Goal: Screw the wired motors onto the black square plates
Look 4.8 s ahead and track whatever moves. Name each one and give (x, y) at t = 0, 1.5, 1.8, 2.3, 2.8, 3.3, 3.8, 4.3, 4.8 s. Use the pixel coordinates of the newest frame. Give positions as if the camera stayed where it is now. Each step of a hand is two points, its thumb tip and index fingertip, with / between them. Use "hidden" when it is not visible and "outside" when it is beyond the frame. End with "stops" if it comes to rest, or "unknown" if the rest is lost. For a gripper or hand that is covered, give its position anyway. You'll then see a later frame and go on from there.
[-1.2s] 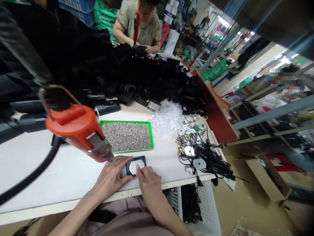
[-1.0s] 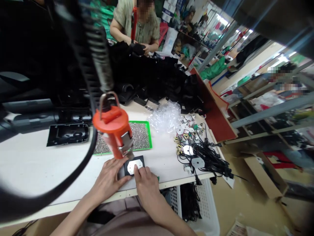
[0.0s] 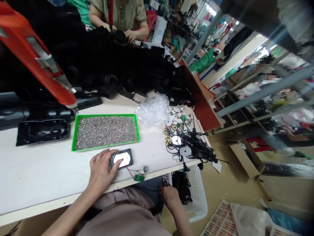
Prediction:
orange electric screwdriver: (32, 56) (32, 56) (32, 56) (32, 56) (32, 56) (118, 88) (150, 111) (140, 116) (140, 124)
left hand: (120, 158)/(117, 151) (117, 159)/(119, 152) (114, 161)/(119, 151) (115, 160)/(118, 149) (112, 163)/(115, 150) (110, 132)/(111, 126) (108, 129)/(110, 130) (104, 148)/(106, 149) (104, 154)/(105, 157)

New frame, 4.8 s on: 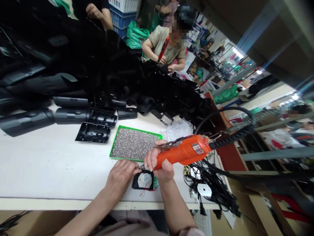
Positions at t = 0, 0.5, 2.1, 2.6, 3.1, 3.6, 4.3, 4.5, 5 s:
orange electric screwdriver: (183, 153) (195, 156) (173, 170) (201, 187) (206, 193) (209, 194) (182, 176) (187, 177) (198, 179)
left hand: (140, 168)/(136, 170) (135, 165)/(135, 167) (147, 178)/(147, 180) (146, 185)/(146, 185) (146, 187)/(147, 187) (147, 186)/(148, 187) (145, 179)/(149, 172) (144, 179)/(148, 172) (144, 175)/(148, 168)
right hand: (164, 161)/(157, 145) (179, 162)/(170, 146) (158, 177)/(156, 166) (185, 196)/(178, 173) (188, 203)/(179, 178) (189, 202)/(180, 179) (166, 179)/(164, 167) unknown

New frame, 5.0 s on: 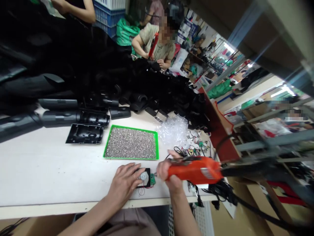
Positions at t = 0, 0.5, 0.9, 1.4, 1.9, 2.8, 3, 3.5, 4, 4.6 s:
orange electric screwdriver: (192, 171) (184, 159) (182, 153) (177, 160) (170, 164) (165, 164) (162, 164) (157, 175) (164, 169) (185, 190)
left hand: (139, 173)/(144, 166) (138, 142)/(138, 143) (131, 146)/(128, 148) (131, 175)/(132, 176) (131, 176)/(128, 180) (129, 144)/(129, 145) (127, 146)/(126, 146) (130, 199)/(138, 195) (132, 193)/(138, 192) (135, 190)/(135, 191)
right hand: (175, 172)/(171, 152) (161, 164)/(164, 145) (158, 158)/(160, 140) (158, 165)/(154, 145) (150, 175)/(148, 146) (147, 172)/(148, 153) (142, 172)/(142, 155) (132, 180)/(137, 175) (151, 179)/(149, 157) (161, 199)/(158, 174)

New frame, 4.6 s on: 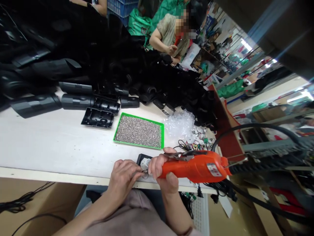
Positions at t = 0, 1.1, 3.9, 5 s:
orange electric screwdriver: (192, 168) (173, 156) (172, 146) hidden
wired motor with white disc: (146, 165) (145, 164) (147, 163) (174, 154)
left hand: (142, 171)/(141, 172) (144, 169)/(142, 155) (143, 169)/(141, 153) (143, 164)/(144, 147)
right hand: (169, 173)/(167, 153) (149, 160)/(150, 150) (160, 157)/(157, 136) (175, 156)/(174, 149)

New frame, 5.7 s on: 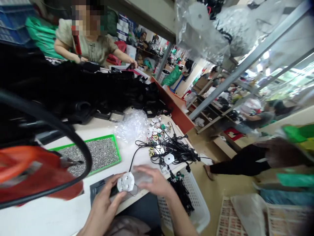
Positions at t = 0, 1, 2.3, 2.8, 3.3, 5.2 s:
small clear plastic cap: hidden hidden hidden hidden (145, 123) (104, 191)
left hand: (123, 187)/(123, 175) (118, 192)/(119, 181) unknown
right hand: (137, 181)/(134, 171) (152, 146)/(151, 147) outside (137, 170)/(133, 172) (142, 121)/(144, 119) (98, 208)/(106, 189)

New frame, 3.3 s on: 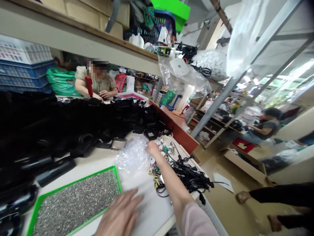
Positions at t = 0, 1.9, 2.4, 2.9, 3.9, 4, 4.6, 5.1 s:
wired motor with white disc: hidden hidden hidden hidden (189, 164) (185, 172) (138, 218) (137, 215)
small clear plastic cap: (148, 147) outside hidden hidden hidden hidden hidden hidden
left hand: (133, 206)/(141, 192) outside/(101, 230) unknown
right hand: (144, 146)/(146, 143) outside (194, 183)/(188, 180) (184, 153)/(184, 150) (242, 95)/(231, 96) (232, 101)/(222, 103) (168, 153)/(165, 150) (134, 231)/(141, 185)

